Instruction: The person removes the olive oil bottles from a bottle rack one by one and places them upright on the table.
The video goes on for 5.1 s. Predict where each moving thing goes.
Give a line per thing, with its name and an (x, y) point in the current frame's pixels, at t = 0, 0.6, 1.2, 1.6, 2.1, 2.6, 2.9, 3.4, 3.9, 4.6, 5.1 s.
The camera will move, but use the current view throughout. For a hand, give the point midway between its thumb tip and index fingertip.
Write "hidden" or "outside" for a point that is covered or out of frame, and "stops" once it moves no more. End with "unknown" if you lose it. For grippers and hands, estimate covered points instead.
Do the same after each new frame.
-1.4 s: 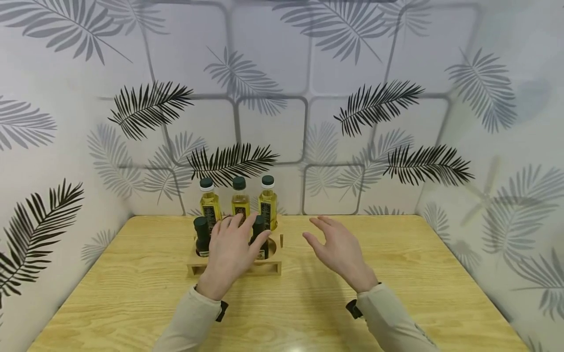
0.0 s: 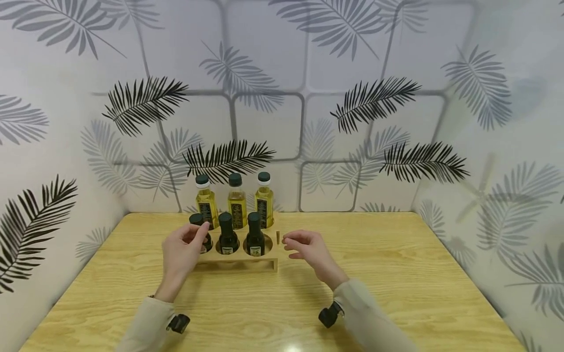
small dark green olive oil bottle: (255, 236) (255, 236) (255, 236) (255, 236) (255, 235) (256, 236) (255, 236) (256, 236) (257, 233) (267, 222) (275, 217)
left hand: (216, 225) (204, 231) (202, 235) (202, 238) stops
right hand: (285, 234) (276, 234) (271, 227) (266, 226) (261, 225) (257, 227) (256, 227) (256, 226) (258, 222) (268, 212) (275, 208)

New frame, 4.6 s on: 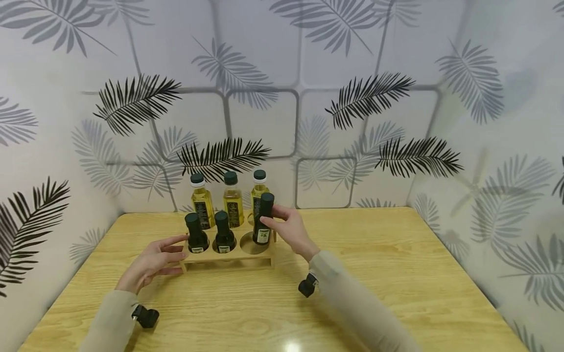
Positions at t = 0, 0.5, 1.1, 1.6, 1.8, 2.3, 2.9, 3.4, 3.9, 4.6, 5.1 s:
small dark green olive oil bottle: (264, 220) (271, 215) (284, 211) (290, 209) stops
right hand: (265, 210) (271, 206) (283, 201) (288, 200) (289, 201) (290, 201) (290, 202) (289, 202) (289, 201) (294, 204) (283, 209)

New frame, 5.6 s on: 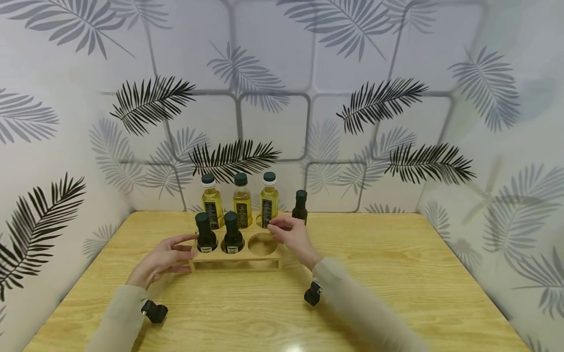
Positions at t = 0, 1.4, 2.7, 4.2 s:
small dark green olive oil bottle: (233, 234) (233, 234) (232, 234) (242, 222)
right hand: (272, 220) (242, 228) (234, 227) (245, 211)

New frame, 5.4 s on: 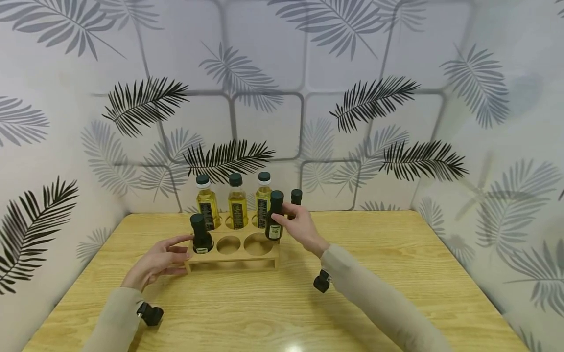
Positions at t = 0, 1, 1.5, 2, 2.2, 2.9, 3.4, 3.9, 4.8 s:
small dark green olive oil bottle: (275, 217) (307, 215) (315, 216) (319, 216) stops
right hand: (274, 207) (304, 205) (313, 206) (317, 205) (315, 204) (316, 202) (316, 203) (318, 202) (307, 213)

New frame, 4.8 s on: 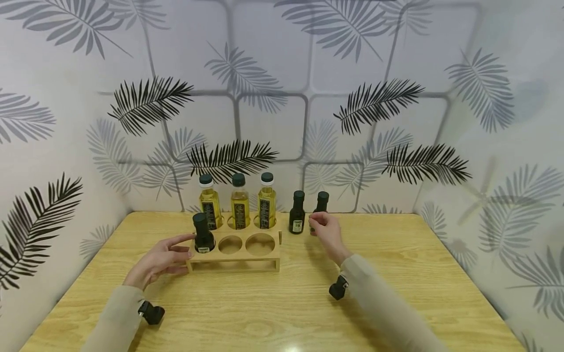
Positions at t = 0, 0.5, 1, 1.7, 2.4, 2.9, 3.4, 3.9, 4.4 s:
right hand: (309, 214) (287, 221) (268, 221) (242, 225) (225, 227) (221, 227) (216, 225) (208, 227) (207, 229)

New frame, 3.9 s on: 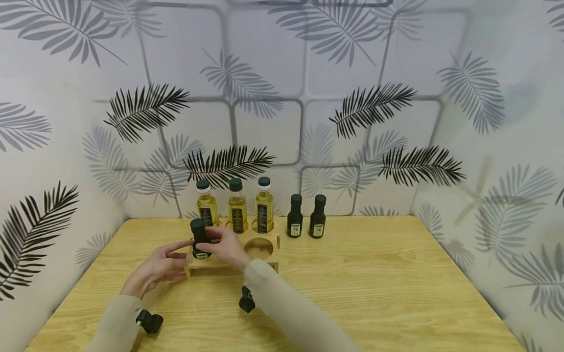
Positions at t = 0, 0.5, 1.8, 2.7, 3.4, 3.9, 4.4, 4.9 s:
small dark green olive oil bottle: (201, 240) (201, 240) (220, 225) (244, 229) (267, 225) (281, 224) (294, 223) (310, 225)
right hand: (206, 233) (204, 234) (223, 215) (247, 218) (268, 214) (281, 213) (293, 213) (310, 213)

